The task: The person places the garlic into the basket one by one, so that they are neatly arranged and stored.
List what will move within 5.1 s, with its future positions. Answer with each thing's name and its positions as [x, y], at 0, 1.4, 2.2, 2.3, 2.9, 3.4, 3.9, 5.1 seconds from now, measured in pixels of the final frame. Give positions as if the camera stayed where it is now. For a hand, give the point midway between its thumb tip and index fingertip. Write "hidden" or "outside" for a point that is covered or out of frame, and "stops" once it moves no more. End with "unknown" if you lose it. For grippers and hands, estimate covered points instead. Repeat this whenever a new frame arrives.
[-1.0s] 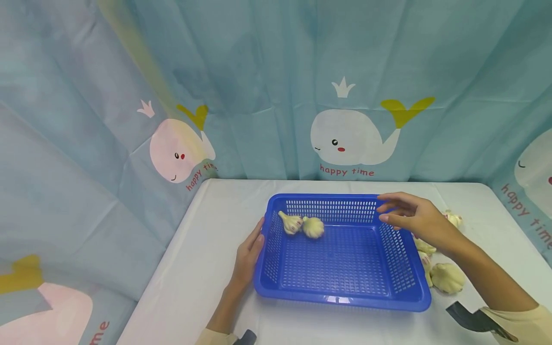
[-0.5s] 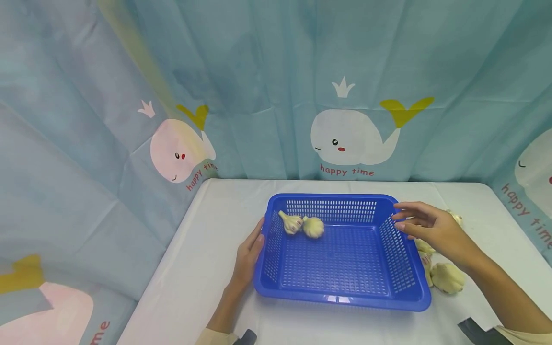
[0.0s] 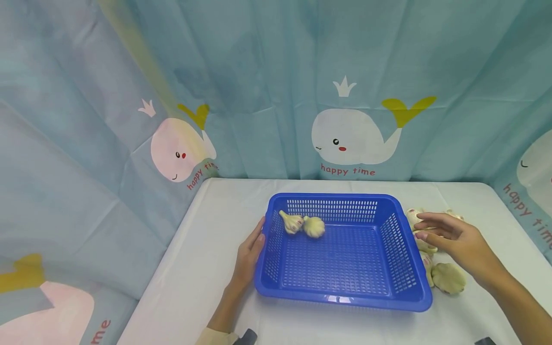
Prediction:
garlic bulb: [448, 278] [448, 278] [448, 277] [448, 278] [449, 276] [449, 274] [449, 266] [445, 232]
right hand: [418, 227] [440, 258] [442, 273] [442, 273] [443, 274] [445, 271] [446, 260] [447, 228]

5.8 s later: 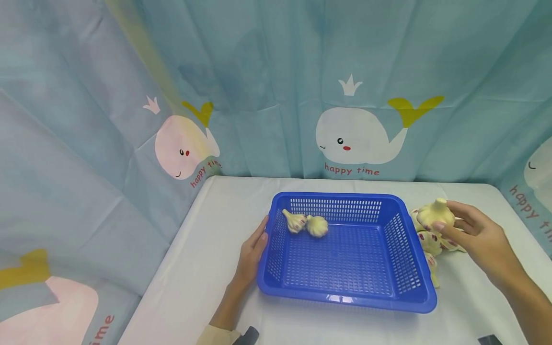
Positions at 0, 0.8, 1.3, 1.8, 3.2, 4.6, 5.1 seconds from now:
garlic bulb: [436, 216] [414, 204] [402, 194] [394, 184] [365, 184] [345, 212] [342, 218]
right hand: [438, 214] [416, 202] [406, 191] [395, 180] [363, 181] [340, 211] [338, 217]

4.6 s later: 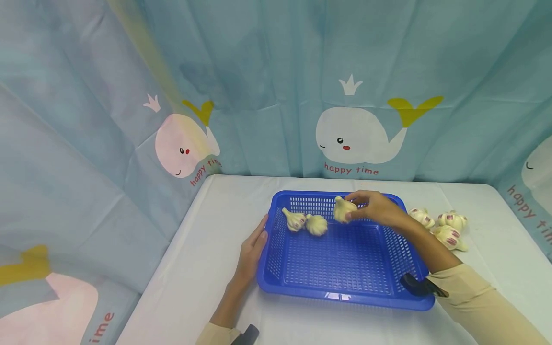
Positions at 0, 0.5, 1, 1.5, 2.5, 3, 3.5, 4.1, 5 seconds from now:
garlic bulb: [345, 211] [342, 217] [340, 222] [340, 225] stops
right hand: [340, 210] [337, 216] [335, 221] [335, 225] [336, 228] [336, 226] [338, 217] [348, 207] [384, 202]

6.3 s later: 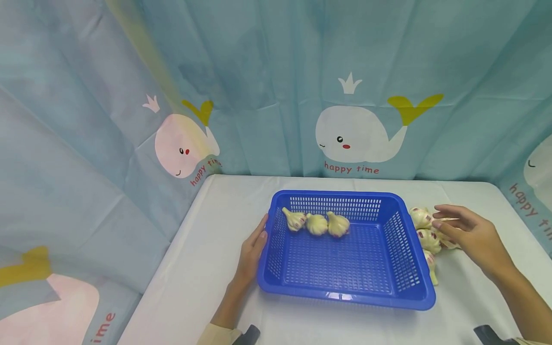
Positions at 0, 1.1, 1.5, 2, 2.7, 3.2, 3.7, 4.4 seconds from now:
garlic bulb: [448, 241] [448, 241] [448, 241] [449, 236] [450, 237] [454, 238] [461, 233] [464, 225]
right hand: [434, 217] [462, 226] [459, 229] [453, 235] [449, 235] [457, 233] [461, 227] [465, 220]

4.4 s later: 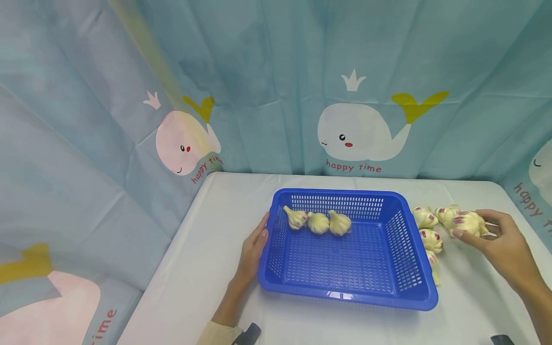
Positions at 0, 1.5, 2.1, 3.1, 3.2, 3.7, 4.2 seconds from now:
garlic bulb: [468, 225] [444, 209] [435, 201] [419, 184] [416, 183] [406, 176] [395, 173]
right hand: [469, 220] [444, 209] [437, 203] [421, 186] [419, 184] [409, 177] [395, 173]

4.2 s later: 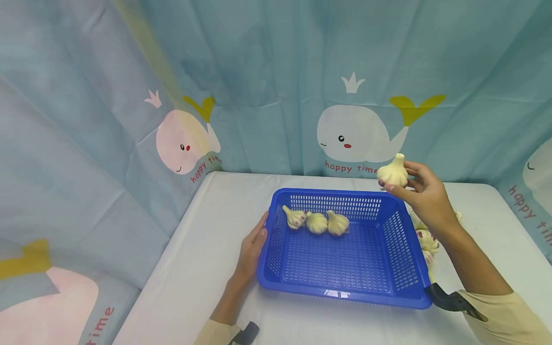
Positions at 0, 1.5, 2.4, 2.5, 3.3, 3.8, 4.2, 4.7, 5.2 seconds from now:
garlic bulb: [392, 173] [361, 188] [356, 203] [356, 204] [358, 216] [359, 219] [358, 222] stops
right hand: [393, 174] [357, 187] [352, 206] [352, 206] [357, 215] [359, 221] [358, 224] [359, 219] [362, 212]

